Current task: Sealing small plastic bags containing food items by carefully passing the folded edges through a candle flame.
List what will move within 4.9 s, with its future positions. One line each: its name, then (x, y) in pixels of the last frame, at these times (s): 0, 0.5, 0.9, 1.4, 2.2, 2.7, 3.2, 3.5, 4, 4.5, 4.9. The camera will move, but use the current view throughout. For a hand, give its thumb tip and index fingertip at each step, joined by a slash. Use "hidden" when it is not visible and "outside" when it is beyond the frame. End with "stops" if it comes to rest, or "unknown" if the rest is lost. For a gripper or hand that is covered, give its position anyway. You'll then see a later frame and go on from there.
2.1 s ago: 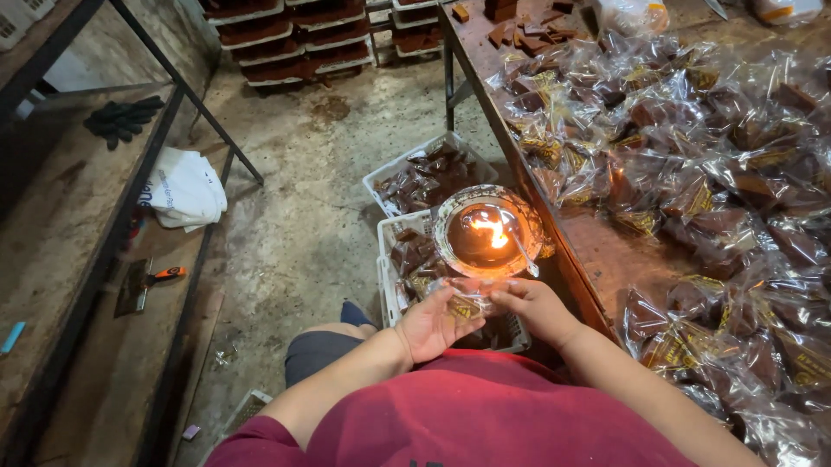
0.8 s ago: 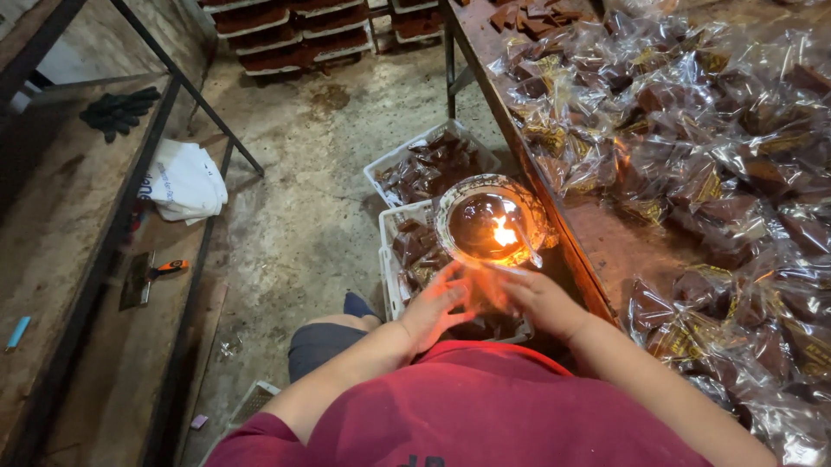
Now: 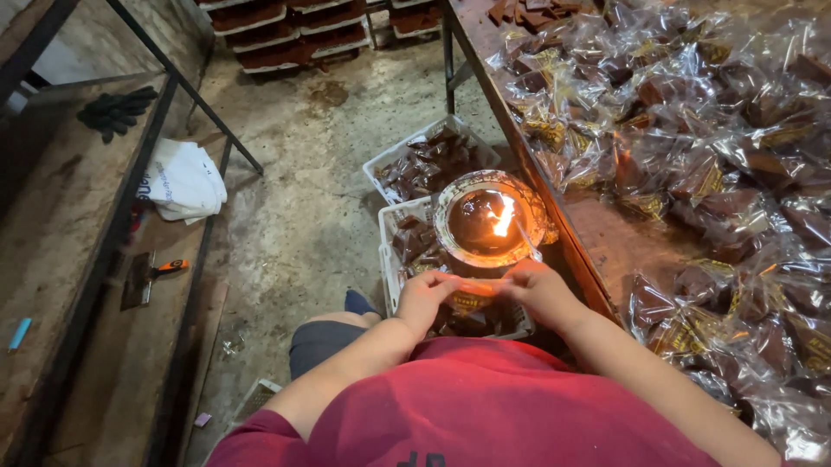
small plastic bag of brown sweet with yellow label: (470, 296) (489, 296) (482, 293) (488, 288) (501, 280) (462, 299) hidden hidden hidden hidden hidden
bunch of bagged brown sweets: (727, 324) (727, 324) (727, 324) (727, 324) (727, 324) (727, 324) (727, 324) (727, 324) (727, 324) (757, 303) (676, 258)
left hand: (461, 281)/(459, 280) (493, 316)/(481, 302) (495, 310)/(481, 286) (492, 300)/(488, 293) (495, 298)/(496, 284) (460, 282)/(464, 272) (390, 284)/(385, 276) (348, 331)/(340, 322) (344, 329)/(341, 332) (344, 326)/(341, 333) (345, 320)/(340, 324)
right hand: (496, 292)/(499, 288) (509, 261)/(513, 267) (512, 259)/(510, 270) (561, 235)/(548, 231) (511, 257)/(513, 266) (499, 266)/(504, 284) (497, 279)/(505, 291) (498, 294)/(501, 301) (611, 260)/(605, 245) (802, 248)/outside (701, 244)/(724, 216)

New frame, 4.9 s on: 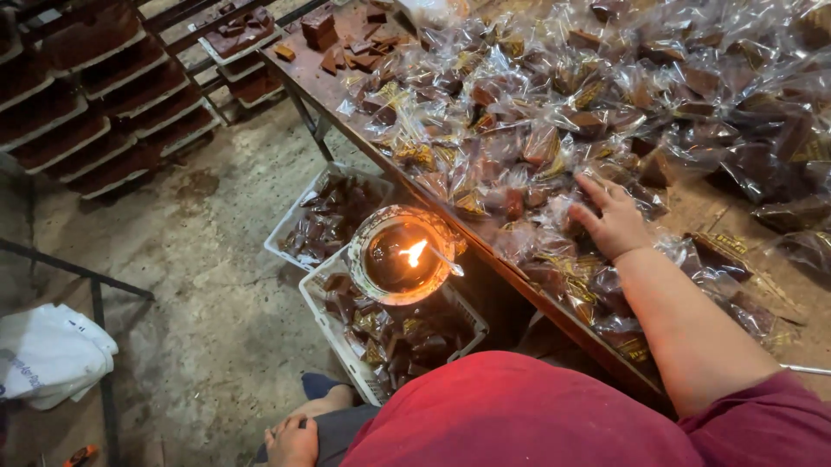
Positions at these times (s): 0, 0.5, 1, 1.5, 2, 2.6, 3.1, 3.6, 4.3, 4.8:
small plastic bag of brown sweet with yellow label: hidden (643, 185) (437, 303) (425, 327) (433, 333) (428, 317) (427, 304) (428, 301) (418, 337) hidden
bunch of bagged brown sweets: (558, 227) (569, 246) stops
left hand: (308, 413)/(305, 419) (301, 422)/(302, 422) (392, 317)/(427, 308) (420, 330)/(410, 314) (421, 322)/(418, 320) (452, 328)/(419, 310) (435, 323)/(437, 318) (423, 295)/(440, 302) (414, 324)/(400, 311) (397, 331)/(392, 326)
right hand: (571, 205)/(577, 175) (623, 180)/(640, 182) (447, 299)/(432, 289) (439, 300)/(441, 300) (433, 311)/(424, 287) (463, 250)/(461, 258) (466, 240)/(454, 241) (450, 265)/(446, 262) (439, 277)/(444, 270) (505, 214)/(504, 209)

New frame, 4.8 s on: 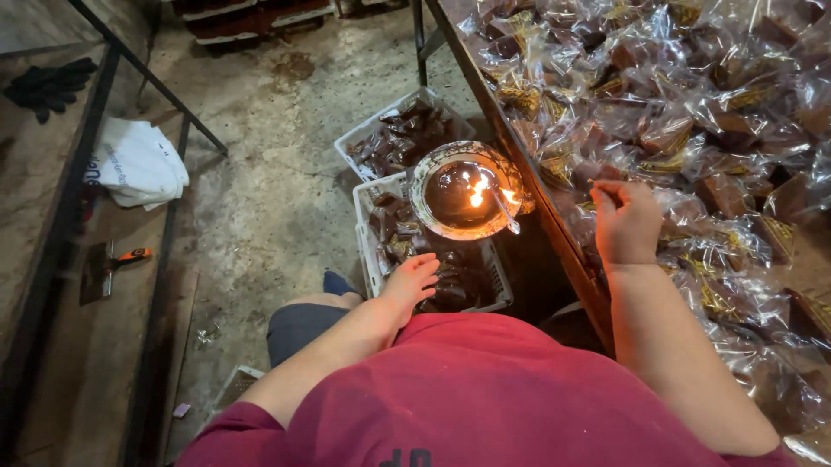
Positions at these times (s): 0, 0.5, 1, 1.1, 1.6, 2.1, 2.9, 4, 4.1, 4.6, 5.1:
small plastic bag of brown sweet with yellow label: hidden (515, 256) (463, 282) (466, 275) (459, 275) (459, 278) (457, 271) (469, 276) (466, 279) (473, 265) (465, 242)
left hand: (437, 261)/(432, 256) (461, 273)/(447, 240) (460, 272)/(457, 255) (448, 265)/(447, 257) (450, 263)/(450, 255) (449, 270)/(443, 246) (453, 268)/(456, 252) (482, 293)/(474, 252) (478, 288)/(474, 269) (480, 286)/(471, 283) (472, 240)/(476, 252)
right hand: (595, 191)/(598, 186) (519, 236)/(523, 219) (471, 253)/(482, 251) (499, 231)/(503, 223) (470, 265)/(475, 260) (483, 243)/(485, 245) (472, 278)/(478, 233) (472, 263)/(478, 275) (476, 250)/(485, 262) (538, 209)/(533, 212) (538, 213)/(529, 212)

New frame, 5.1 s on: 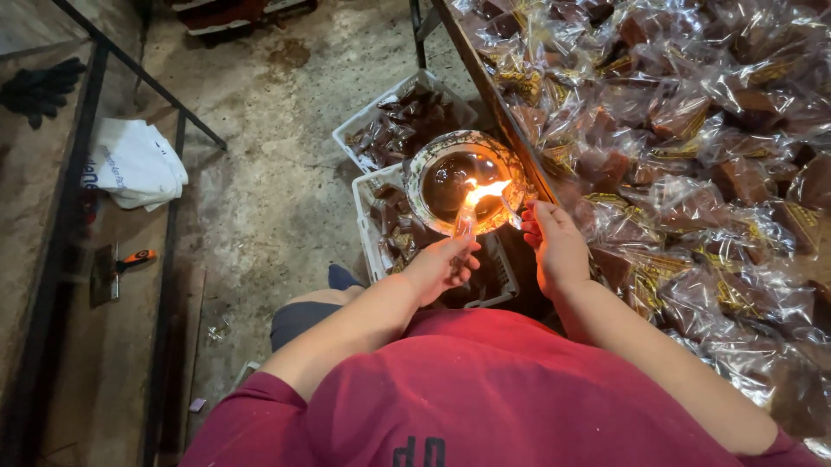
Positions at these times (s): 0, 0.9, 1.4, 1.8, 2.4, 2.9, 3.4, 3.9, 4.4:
small plastic bag of brown sweet with yellow label: (464, 237) (472, 268) (400, 284) hidden hidden hidden hidden hidden hidden
small plastic bag of brown sweet with yellow label: hidden hidden hidden hidden hidden (584, 207) (586, 197) (459, 280) (454, 260)
left hand: (470, 236)/(475, 247) (474, 267)/(466, 237) (405, 270)/(396, 269) (386, 334)/(375, 335) (375, 340)/(356, 349) (374, 334)/(357, 343) (419, 256)/(424, 264) (459, 271)/(459, 270) (441, 258)/(439, 245)
right hand: (539, 206)/(530, 204) (474, 253)/(484, 268) (503, 218)/(505, 233) (502, 222)/(503, 235) (558, 198)/(558, 194) (573, 217)/(595, 183) (587, 198)/(601, 171) (473, 271)/(463, 240) (485, 242)/(488, 244)

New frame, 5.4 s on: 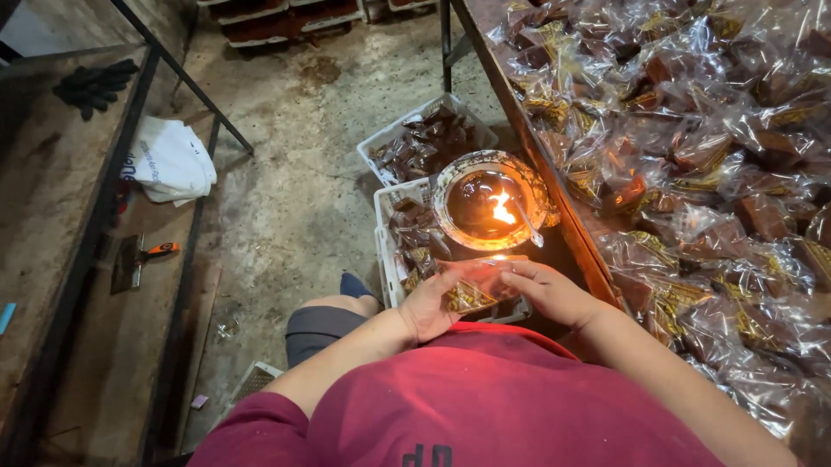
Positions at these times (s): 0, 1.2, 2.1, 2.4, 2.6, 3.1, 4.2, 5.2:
small plastic bag of brown sweet with yellow label: (473, 289) (499, 290) (502, 273) (484, 258) (487, 261) (484, 274) hidden hidden
small plastic bag of brown sweet with yellow label: hidden hidden hidden hidden hidden hidden (476, 255) (478, 275)
left hand: (462, 269)/(482, 263) (507, 313)/(495, 295) (507, 286)/(506, 296) (486, 243)/(500, 259) (490, 246)/(505, 264) (487, 275)/(475, 244) (489, 296)/(460, 234) (464, 277)/(452, 256)
right hand: (496, 276)/(486, 276) (520, 249)/(517, 251) (563, 223)/(552, 215) (560, 223)/(548, 217) (549, 228)/(539, 225) (501, 273)/(504, 283) (514, 269)/(495, 241) (507, 258)/(514, 260)

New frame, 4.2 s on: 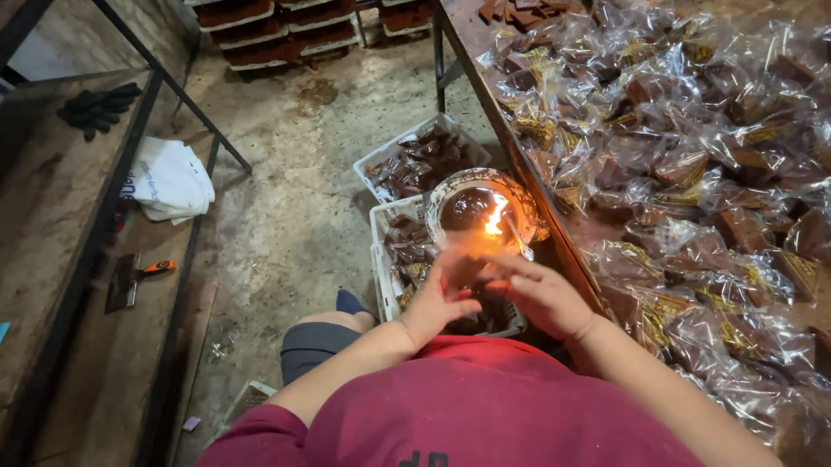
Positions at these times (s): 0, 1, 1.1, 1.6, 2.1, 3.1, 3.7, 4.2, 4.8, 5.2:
small plastic bag of brown sweet with yellow label: (470, 266) (473, 286) (471, 287) (473, 298) (479, 303) (484, 303) (482, 272) (475, 267) (490, 283) (493, 324)
left hand: (484, 306)/(455, 246) (459, 288)/(447, 268) (459, 286)/(446, 266) (466, 292)/(463, 282) (467, 290)/(465, 286) (496, 328)/(486, 299) (482, 288)/(484, 295) (478, 273)/(478, 284) (494, 300)/(490, 268) (494, 315)/(503, 305)
right hand: (507, 278)/(488, 252) (501, 269)/(507, 271) (504, 269)/(510, 268) (486, 289)/(473, 286) (485, 295)/(513, 223) (519, 257)/(516, 251) (535, 244)/(529, 240) (534, 245)/(524, 246) (505, 258)/(503, 268) (501, 275)/(511, 287)

